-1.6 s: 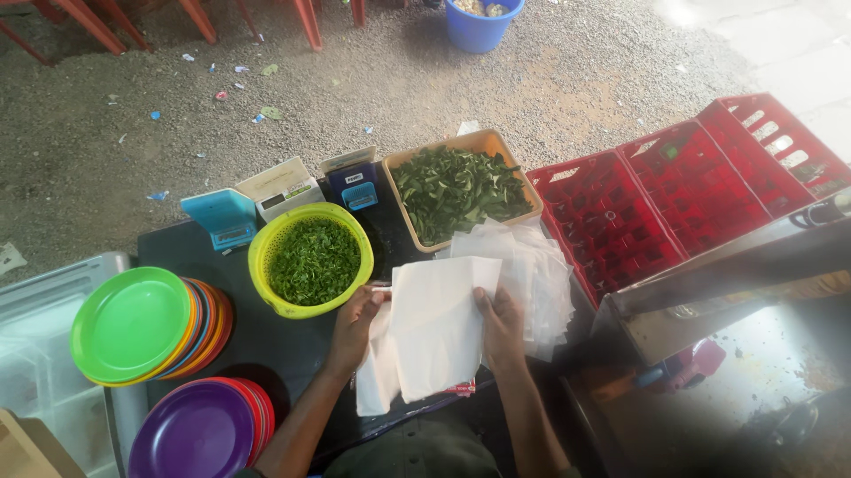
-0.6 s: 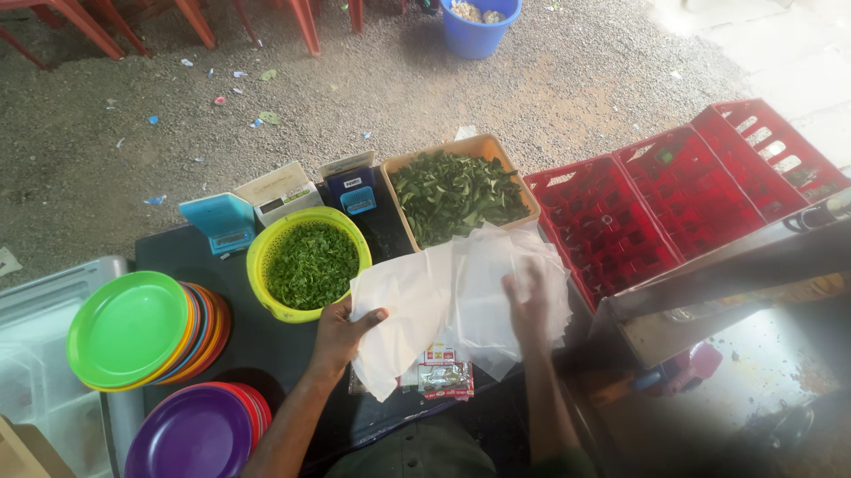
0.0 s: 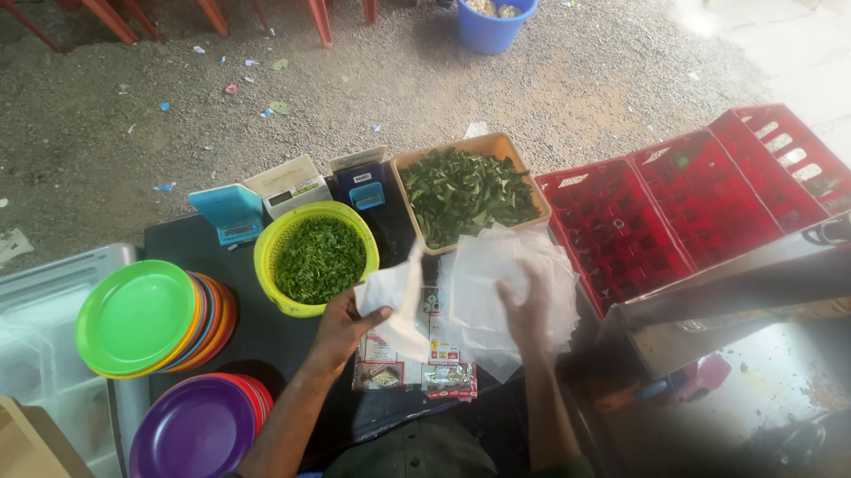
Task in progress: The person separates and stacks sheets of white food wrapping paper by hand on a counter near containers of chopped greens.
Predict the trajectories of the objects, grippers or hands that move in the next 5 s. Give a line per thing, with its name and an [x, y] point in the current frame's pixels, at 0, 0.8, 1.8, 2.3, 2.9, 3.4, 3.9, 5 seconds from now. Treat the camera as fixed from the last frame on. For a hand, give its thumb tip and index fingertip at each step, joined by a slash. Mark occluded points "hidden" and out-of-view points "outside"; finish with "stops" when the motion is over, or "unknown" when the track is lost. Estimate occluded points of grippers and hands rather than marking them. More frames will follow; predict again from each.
printed plastic paper packet: [415, 356] [415, 356] [415, 356] [415, 356] [421, 325] [413, 333] [408, 334] [445, 378]
bunch of white wrapping papers: [396, 305] [417, 296] [478, 294] [508, 287] hidden hidden hidden hidden
bunch of white wrapping papers: hidden hidden hidden hidden hidden hidden [393, 378] [387, 358]
left hand: [391, 310]/[385, 280] [390, 312]/[389, 306] [456, 276]/[455, 256] [489, 291]/[454, 261] [402, 366]/[399, 361] [405, 358]/[399, 357] [402, 346]/[397, 344] [390, 335]/[360, 302]
right hand: [500, 287]/[520, 264] [467, 299]/[471, 280] [515, 297]/[518, 276] [546, 283]/[569, 276] [424, 399]/[418, 389] [403, 381]/[412, 352] [409, 381]/[408, 371] [492, 316]/[490, 307]

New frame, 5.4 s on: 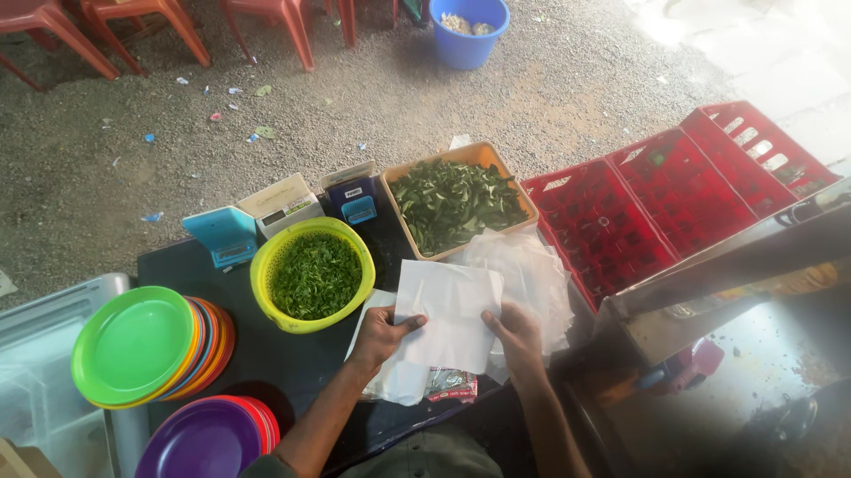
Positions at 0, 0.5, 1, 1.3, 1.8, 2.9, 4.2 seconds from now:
bunch of white wrapping papers: [392, 372] [392, 372] [392, 372] [392, 372] [409, 296] [364, 281] [375, 299]
white wrapping paper sheet: [447, 315] [425, 298] [419, 300] [486, 286] [493, 284] hidden hidden
left hand: [425, 319]/[425, 319] [421, 314]/[413, 314] [416, 309]/[418, 300] [412, 346]/[409, 313] [396, 328]/[394, 319] [323, 293]/[325, 284] [348, 300]/[349, 275]
right hand: [485, 315]/[483, 306] [514, 297]/[519, 283] [491, 304]/[493, 281] [510, 301]/[526, 284] [487, 302]/[488, 291] [486, 289]/[480, 291] [498, 295]/[497, 279]

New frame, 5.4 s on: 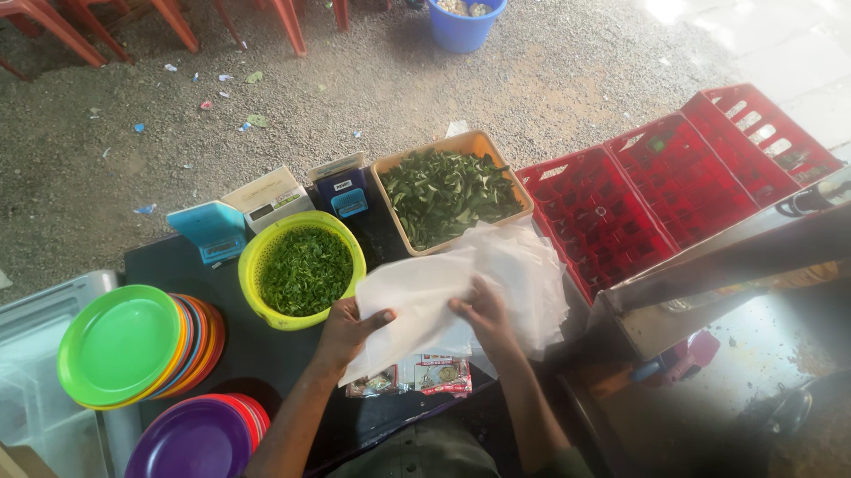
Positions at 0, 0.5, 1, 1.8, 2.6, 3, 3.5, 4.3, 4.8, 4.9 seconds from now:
bunch of white wrapping papers: [406, 312] [375, 316] [402, 301] [447, 286] hidden hidden hidden hidden hidden hidden
bunch of white wrapping papers: [422, 329] [422, 329] [422, 329] [422, 329] [416, 314] [423, 305] [390, 290] [414, 297] [376, 277] [362, 279]
white wrapping paper sheet: hidden hidden hidden hidden hidden hidden hidden [421, 296] [454, 272] [476, 276]
left hand: [392, 316]/[392, 304] [384, 307]/[359, 261] [379, 308]/[369, 280] [382, 283]/[380, 268] [390, 314]/[386, 288] [396, 309]/[389, 300] [375, 293]/[380, 290] [370, 295]/[352, 267] [357, 294]/[351, 285] [347, 293]/[344, 282]
right hand: [457, 301]/[462, 272] [500, 276]/[528, 255] [457, 284]/[457, 276] [480, 291]/[491, 272] [446, 313]/[448, 296] [461, 308]/[466, 286] [518, 273]/[540, 262] [468, 290]/[475, 275] [503, 272]/[513, 253] [519, 267]/[529, 249]

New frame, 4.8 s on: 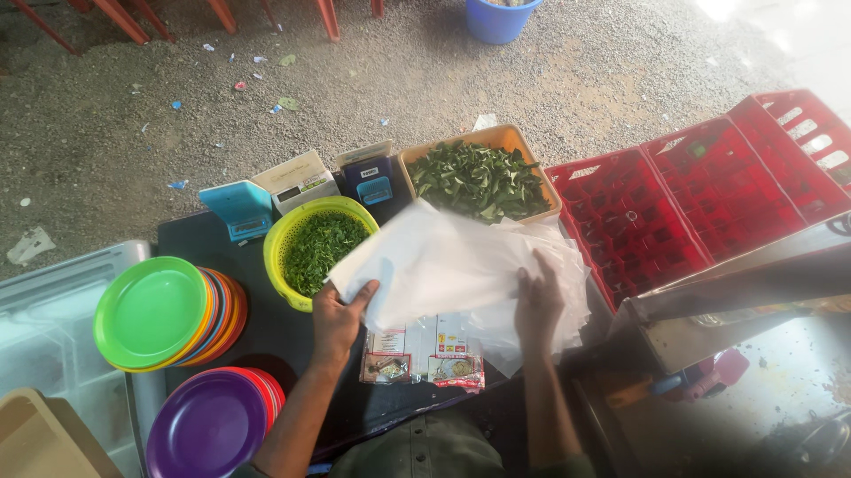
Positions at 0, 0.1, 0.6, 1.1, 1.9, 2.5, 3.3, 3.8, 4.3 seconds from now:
bunch of white wrapping papers: [396, 270] [383, 271] [415, 291] [415, 305] [387, 298] [399, 300] [408, 298] [417, 299] [427, 296]
white wrapping paper sheet: [472, 270] [494, 275] hidden hidden hidden hidden hidden hidden hidden
left hand: [374, 284]/[368, 275] [365, 282]/[362, 272] [383, 286]/[391, 298] [376, 291]/[390, 291] [356, 292]/[360, 265] [379, 292]/[377, 270] [373, 287]/[360, 298] [376, 292]/[390, 287] [403, 304]/[401, 302]
right hand: [522, 272]/[534, 254] [539, 268]/[551, 251] [473, 272]/[477, 252] [494, 269]/[500, 248] [562, 269]/[567, 258] [530, 269]/[535, 258] [480, 280]/[487, 258] [507, 275]/[503, 256] [487, 283]/[500, 250]

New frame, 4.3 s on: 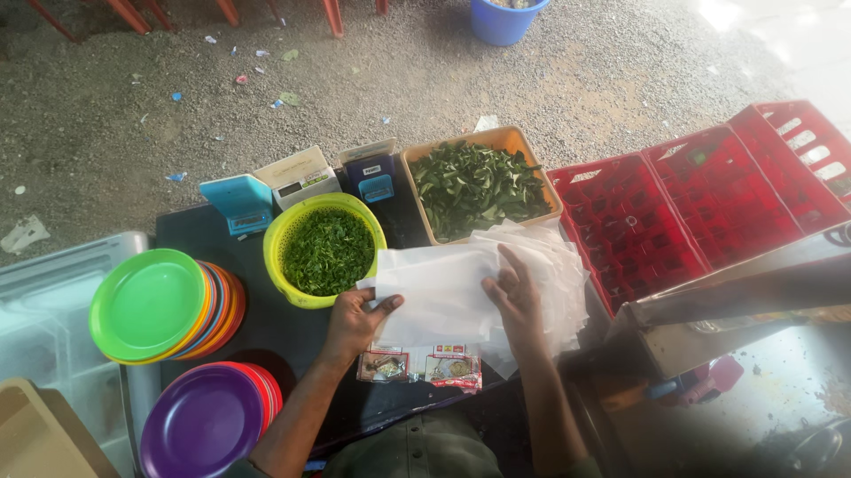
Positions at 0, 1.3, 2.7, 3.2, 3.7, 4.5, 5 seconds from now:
bunch of white wrapping papers: [428, 295] [391, 290] [385, 304] [406, 302] [382, 295] [432, 307] [397, 286]
left hand: [401, 302]/[399, 300] [384, 299]/[386, 287] [389, 301]/[386, 299] [384, 309]/[379, 299] [384, 300]/[373, 273] [393, 309]/[392, 292] [389, 295]/[373, 271]
right hand: [485, 282]/[498, 249] [533, 281]/[544, 264] [541, 268]/[566, 246] [468, 280]/[465, 266] [546, 262]/[563, 252] [470, 295]/[470, 276] [522, 276]/[535, 254]

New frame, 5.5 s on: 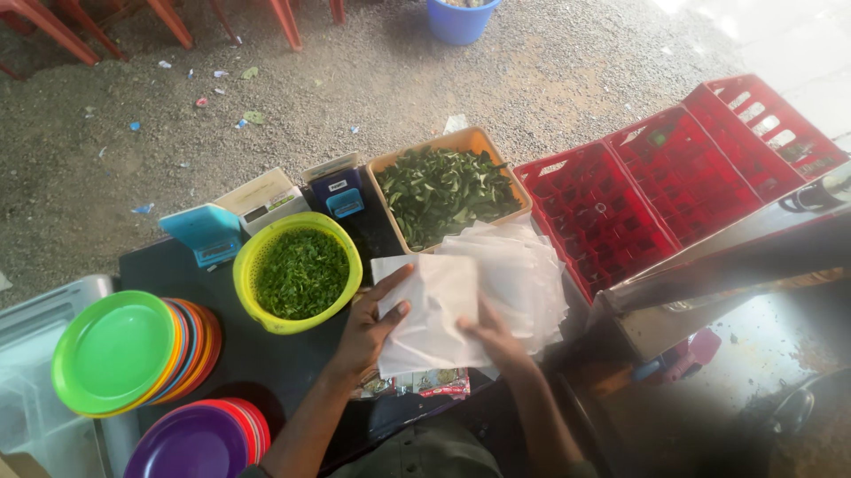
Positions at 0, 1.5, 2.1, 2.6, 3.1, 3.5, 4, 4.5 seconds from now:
printed plastic paper packet: [419, 382] [419, 382] [419, 382] [398, 343] [395, 348] [397, 344] [400, 397] [400, 397]
bunch of white wrapping papers: [428, 313] [499, 274] hidden hidden hidden hidden hidden hidden
bunch of white wrapping papers: hidden hidden hidden hidden hidden hidden [424, 317] [398, 320]
left hand: [410, 307]/[410, 270] [454, 278]/[408, 252] [420, 386]/[426, 342] [388, 380]/[386, 371] [394, 384]/[390, 377] [395, 364]/[391, 362] [398, 328]/[397, 315] [379, 312]/[352, 276]
right hand: [469, 316]/[474, 285] [466, 267]/[481, 242] [478, 275]/[480, 260] [389, 421]/[383, 401] [402, 384]/[397, 367] [395, 392]/[393, 382] [488, 302]/[463, 293] [486, 296]/[481, 287]

